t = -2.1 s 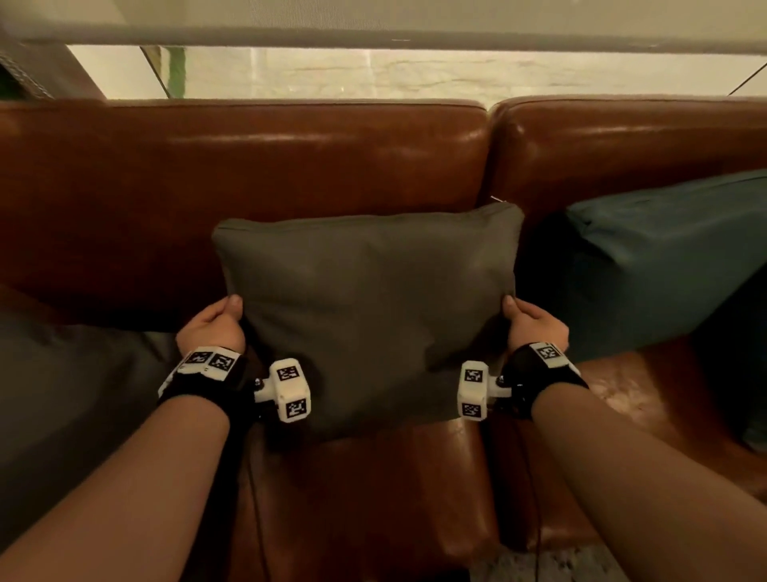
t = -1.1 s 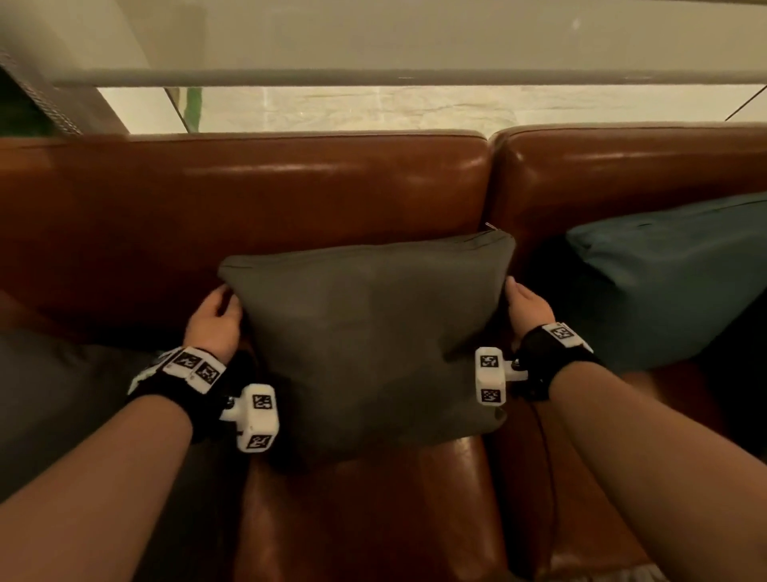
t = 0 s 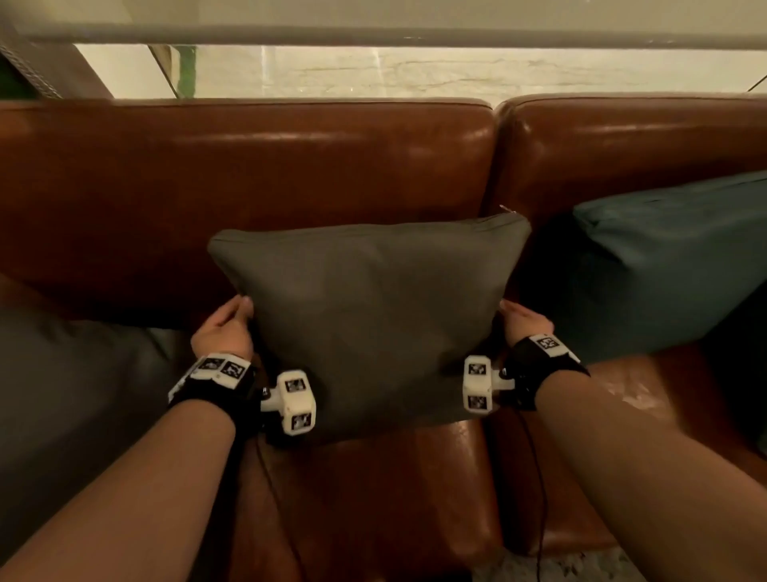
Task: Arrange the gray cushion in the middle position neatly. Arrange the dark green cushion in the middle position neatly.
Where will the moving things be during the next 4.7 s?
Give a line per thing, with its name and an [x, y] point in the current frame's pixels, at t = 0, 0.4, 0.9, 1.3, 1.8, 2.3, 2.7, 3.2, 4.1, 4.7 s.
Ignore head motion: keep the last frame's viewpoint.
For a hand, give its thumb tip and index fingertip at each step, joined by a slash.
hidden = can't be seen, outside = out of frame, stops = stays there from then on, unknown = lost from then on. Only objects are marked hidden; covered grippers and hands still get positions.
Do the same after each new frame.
gray cushion: [374, 324] [373, 319] [351, 321] stops
dark green cushion: [669, 266] [669, 266] [669, 266] [669, 266] [698, 271] [677, 290] [657, 291] [664, 291] [664, 281] [641, 285]
left hand: [247, 301]/[239, 295] [254, 349]/[261, 339] [240, 342]/[230, 326] [581, 323]/[576, 310] [653, 248]/[608, 227] [694, 236]/[679, 204] [558, 256]/[535, 238] [553, 237]/[552, 236] [553, 242]/[530, 241] [547, 282]/[528, 283]
right hand: [498, 301]/[500, 299] [492, 333]/[492, 333] [509, 325]/[501, 331] [760, 257]/[765, 243] outside [698, 220]/[682, 193] outside [762, 222]/[745, 223] outside/[766, 220] [748, 262]/[731, 268]

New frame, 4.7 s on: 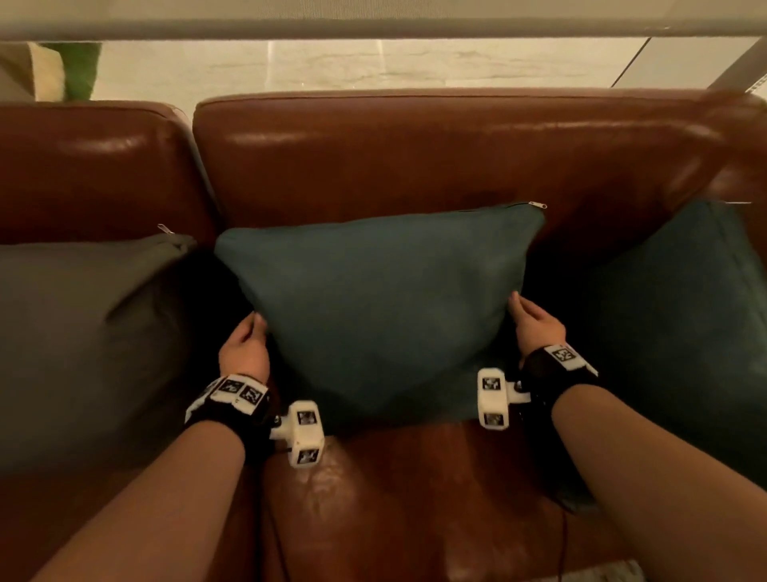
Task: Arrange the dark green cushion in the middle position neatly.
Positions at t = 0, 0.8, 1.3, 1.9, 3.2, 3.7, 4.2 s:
left hand: [253, 313]/[255, 312] [268, 370]/[267, 362] [269, 392]/[263, 387] [318, 279]/[300, 235] [324, 396]/[294, 377] [330, 282]/[321, 238] [361, 243]/[352, 204]
right hand: [507, 290]/[510, 294] [523, 332]/[522, 327] [517, 366]/[520, 362] [475, 277]/[492, 232] [394, 251]/[392, 210] [351, 284]/[339, 243] [442, 234]/[448, 199]

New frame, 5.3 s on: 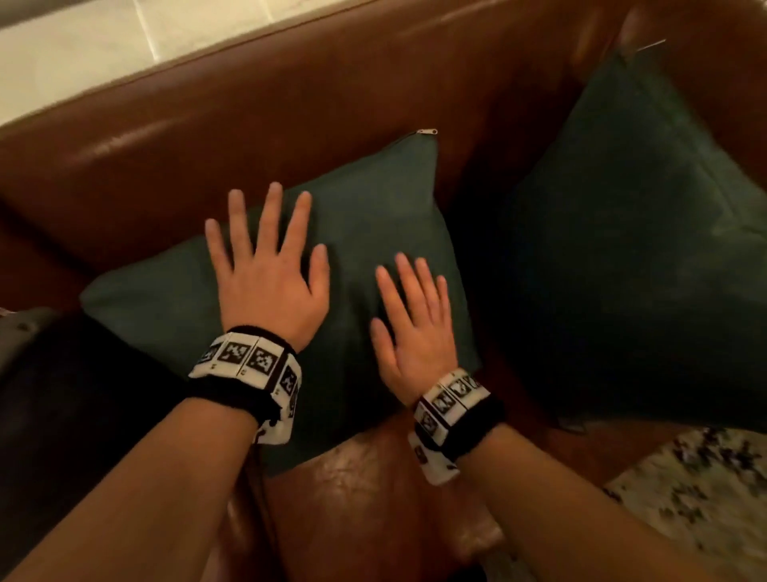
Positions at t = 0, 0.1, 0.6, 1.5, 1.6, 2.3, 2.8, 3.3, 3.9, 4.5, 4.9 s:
dark green cushion: [324, 300] [318, 300] [304, 298] [325, 311] [320, 317] [311, 323] [320, 314] [324, 316] [328, 311] stops
left hand: [316, 251]/[298, 200] [317, 249]/[300, 200] [314, 250]/[294, 202] [207, 264]/[187, 240] [211, 246]/[194, 236] [209, 315]/[184, 267] [118, 318]/[123, 309] [125, 323]/[130, 309] [137, 344]/[152, 336] [229, 420]/[232, 407] [249, 444]/[254, 443]
right hand: [377, 320]/[382, 271] [349, 273]/[353, 220] [443, 276]/[458, 248] [384, 190]/[387, 159] [331, 172]/[333, 146] [336, 267]/[311, 222] [414, 162]/[409, 165] [429, 161]/[438, 158] [434, 202]/[444, 201] [454, 271]/[461, 279] [470, 302]/[469, 314]

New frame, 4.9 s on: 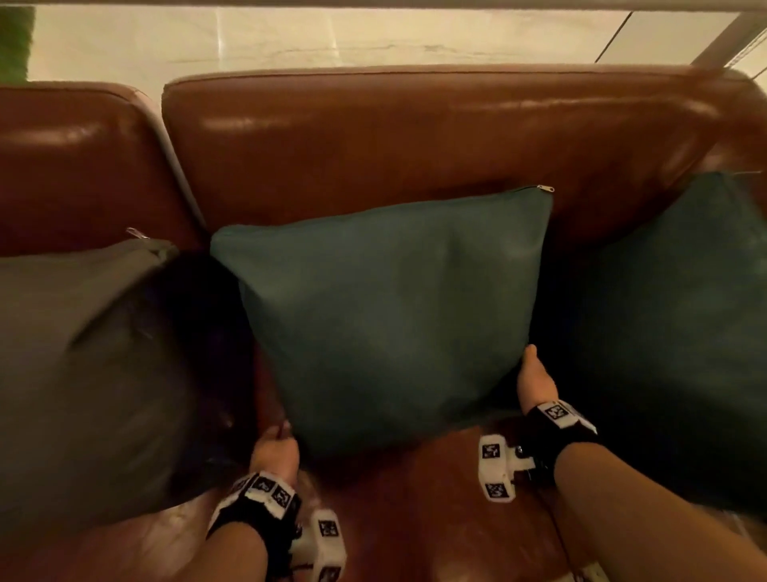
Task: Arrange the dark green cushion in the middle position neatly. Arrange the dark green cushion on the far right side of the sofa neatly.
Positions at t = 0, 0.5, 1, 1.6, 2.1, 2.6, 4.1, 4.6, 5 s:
dark green cushion: [393, 318] [464, 317] stops
dark green cushion: [677, 336] [677, 336] [701, 348] [753, 409] [729, 403] [725, 377] [711, 395] [701, 394] [686, 395]
left hand: [282, 428]/[282, 429] [414, 464]/[380, 489] [673, 199]/[649, 188] outside outside [667, 329]/[653, 287] [685, 215]/[674, 210] [660, 231]/[649, 226] [621, 274]/[622, 263]
right hand: [530, 346]/[519, 357] [760, 413]/outside outside outside [742, 376]/outside outside outside outside outside

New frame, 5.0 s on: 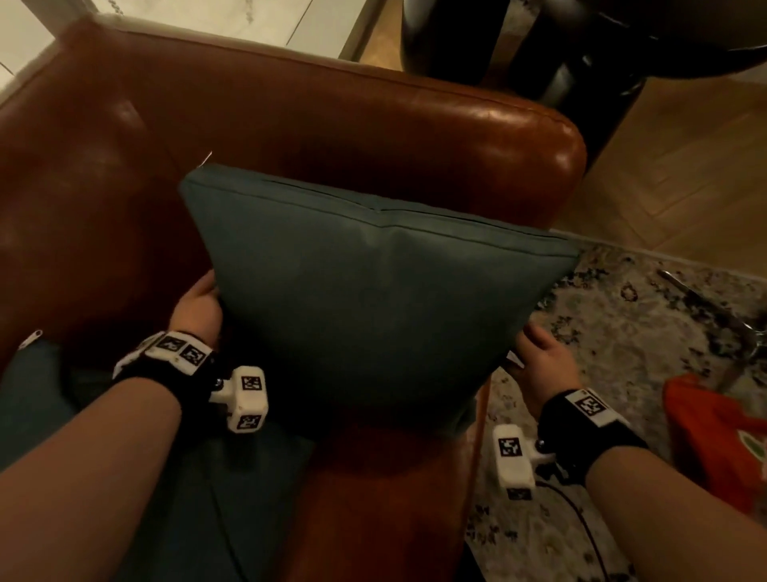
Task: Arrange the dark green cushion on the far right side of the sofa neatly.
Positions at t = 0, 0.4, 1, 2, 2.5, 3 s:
dark green cushion: [369, 300] [369, 290] [367, 289] [378, 302] [371, 295] [335, 295]
left hand: [225, 283]/[226, 263] [210, 263]/[214, 248] [220, 302]/[225, 290] [253, 163]/[251, 128] [282, 209]/[282, 180] [171, 189]/[163, 184]
right hand: [512, 328]/[510, 311] [532, 313]/[529, 307] [496, 341]/[499, 333] [588, 200]/[579, 176] [438, 237]/[449, 201] [434, 232]/[446, 203]

